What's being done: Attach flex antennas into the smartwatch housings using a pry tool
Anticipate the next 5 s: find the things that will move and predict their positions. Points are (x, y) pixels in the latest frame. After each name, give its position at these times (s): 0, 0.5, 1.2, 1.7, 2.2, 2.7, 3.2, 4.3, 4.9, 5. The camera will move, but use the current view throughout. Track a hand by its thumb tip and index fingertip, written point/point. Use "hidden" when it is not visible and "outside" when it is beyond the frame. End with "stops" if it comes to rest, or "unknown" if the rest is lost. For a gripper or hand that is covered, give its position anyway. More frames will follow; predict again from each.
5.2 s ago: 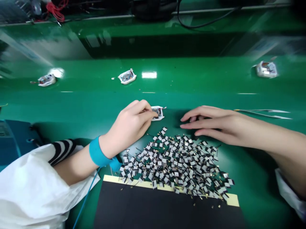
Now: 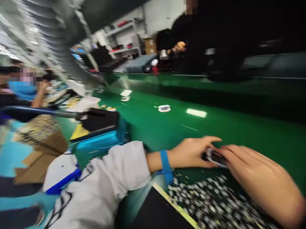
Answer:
white smartwatch housing: (216, 158) (225, 155) (221, 156) (213, 155) (192, 123) (181, 115) stops
white smartwatch housing: (164, 108) (164, 108) (164, 108) (164, 108) (164, 108) (156, 104) (205, 147) (214, 158) (218, 162) (219, 162)
black pry tool: hidden hidden hidden hidden hidden (274, 176) (276, 177) (246, 161) (244, 164) (244, 164)
left hand: (223, 172)/(225, 142) (223, 167)/(222, 141) (222, 169)/(222, 142) (223, 171)/(222, 143) (196, 130)/(193, 116) (163, 104)/(159, 96) (203, 154)/(203, 135) (215, 159)/(220, 160) (221, 167)/(225, 168) (222, 168)/(225, 169)

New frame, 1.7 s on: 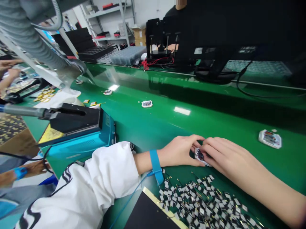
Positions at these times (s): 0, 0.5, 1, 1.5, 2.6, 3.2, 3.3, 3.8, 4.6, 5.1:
white smartwatch housing: (201, 156) (182, 122) (171, 114) stops
white smartwatch housing: (147, 104) (147, 104) (145, 101) (194, 146) (201, 156) (205, 159) stops
black pry tool: hidden hidden (249, 171) (250, 171) (228, 158) (226, 160) (226, 161) stops
left hand: (208, 168)/(208, 142) (184, 128)/(182, 115) (152, 101)/(149, 93) (191, 154)/(192, 135) (202, 158)/(206, 158) (207, 165)/(210, 166) (208, 166)/(210, 167) (210, 167)/(212, 166) (210, 167)/(213, 165) (209, 166)/(215, 165)
right hand: (203, 152)/(203, 152) (233, 158)/(224, 148) (236, 161)/(227, 155) (234, 160)/(226, 154) (214, 155)/(214, 154) (210, 168)/(208, 153) (210, 168)/(208, 154) (208, 168)/(207, 158) (209, 167)/(206, 154) (209, 168)/(207, 155)

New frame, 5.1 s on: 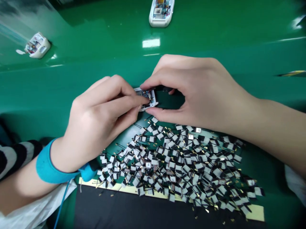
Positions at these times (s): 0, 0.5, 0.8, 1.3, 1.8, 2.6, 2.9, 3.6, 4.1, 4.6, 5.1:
white smartwatch housing: (146, 99) (147, 98) (146, 99) (143, 99) (142, 100) (142, 101) (143, 101) (140, 101) (140, 100) (152, 85) (150, 90)
black pry tool: (165, 89) (166, 89) (190, 61) (175, 84) (159, 110) (168, 91) (160, 100) (151, 99) (159, 72) (184, 74) hidden
left hand: (142, 109)/(152, 101) (143, 110)/(149, 101) (144, 108)/(148, 103) (139, 104)/(141, 110) (137, 104)/(137, 111) (142, 106)/(140, 112) (141, 107)/(143, 110) (138, 107)/(136, 114) (138, 110)/(145, 108) (135, 104)/(141, 43) (152, 105)/(157, 34)
right hand: (145, 112)/(143, 92) (148, 109)/(146, 91) (176, 67)/(155, 66) (158, 92)/(151, 84) (149, 120)/(138, 106) (157, 99)/(159, 99) (153, 105)/(157, 105) (138, 109)/(162, 113) (153, 76)/(186, 77) (159, 89)/(160, 83) (155, 89)/(149, 86)

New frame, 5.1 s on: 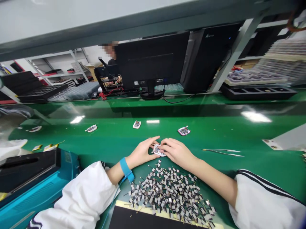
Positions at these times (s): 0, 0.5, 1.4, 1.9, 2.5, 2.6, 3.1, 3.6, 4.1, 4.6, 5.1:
white smartwatch housing: (159, 150) (158, 149) (156, 148) (155, 149) (154, 148) (154, 149) (153, 149) (143, 134) (130, 131) stops
white smartwatch housing: (137, 125) (137, 125) (137, 125) (137, 125) (137, 125) (137, 125) (137, 125) (137, 125) (118, 125) (155, 152) (152, 154)
purple smartwatch housing: (184, 131) (184, 131) (184, 131) (184, 131) (184, 131) (184, 131) (184, 131) (164, 132) (167, 131) (193, 149) (198, 150)
left hand: (160, 156)/(161, 137) (160, 155)/(158, 134) (159, 154)/(157, 136) (160, 156)/(157, 138) (158, 155)/(155, 138) (159, 156)/(155, 138) (158, 156)/(155, 138) (148, 139)/(143, 128) (122, 123)/(119, 120) (154, 157)/(158, 142) (158, 165)/(164, 169)
right hand: (161, 150)/(159, 148) (159, 145)/(160, 147) (159, 144)/(157, 145) (157, 145)/(159, 147) (158, 146)/(155, 145) (156, 145)/(156, 146) (154, 145)/(155, 144) (163, 135)/(157, 128) (167, 136)/(165, 123) (190, 154)/(187, 145) (176, 149)/(173, 140)

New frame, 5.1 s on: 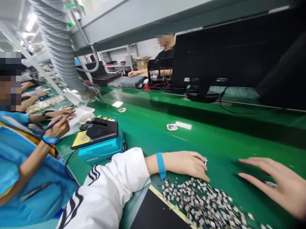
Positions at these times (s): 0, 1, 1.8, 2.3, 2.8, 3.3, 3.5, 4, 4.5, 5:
white smartwatch housing: (205, 162) (222, 150) (224, 155) (221, 157) (220, 159) (219, 160) (218, 160) (219, 160) (225, 160) (221, 157)
black pry tool: hidden hidden (209, 158) (208, 156) (209, 157) (209, 157) (209, 157) (210, 156) (225, 163) (211, 155)
left hand: (203, 177)/(208, 184) (192, 159)/(199, 159) (196, 159)/(198, 159) stops
right hand: (234, 171)/(231, 159) (200, 156)/(197, 156) (198, 162)/(196, 150) (198, 162)/(196, 152) (199, 162)/(197, 153) (199, 162)/(198, 153) (200, 162)/(198, 153) (201, 160)/(198, 152) (215, 161)/(211, 157) (205, 156)/(210, 158)

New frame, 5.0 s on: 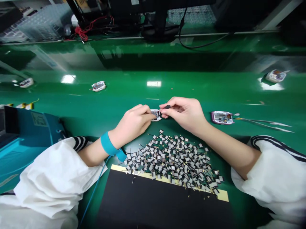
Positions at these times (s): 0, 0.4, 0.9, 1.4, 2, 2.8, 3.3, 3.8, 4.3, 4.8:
white smartwatch housing: (155, 115) (155, 115) (155, 115) (156, 115) (162, 113) (164, 111) (166, 114) (163, 115) (164, 114) (163, 113)
black pry tool: (165, 108) (164, 112) (163, 112) (164, 111) (196, 94) hidden hidden hidden hidden hidden
left hand: (153, 118)/(156, 118) (153, 118)/(155, 120) (153, 118)/(155, 120) (153, 117)/(156, 119) (159, 124)/(166, 114) (162, 118)/(165, 95) (163, 122)/(165, 97) (162, 124)/(166, 99) (163, 122)/(165, 100) (164, 120)/(162, 100)
right hand: (160, 111)/(166, 112) (158, 114)/(164, 118) (156, 114)/(168, 118) (156, 114)/(168, 116) (185, 99)/(188, 103) (170, 107)/(167, 109) (166, 108)/(167, 111) (162, 111)/(163, 114) (166, 108)/(164, 111) (161, 109)/(163, 110)

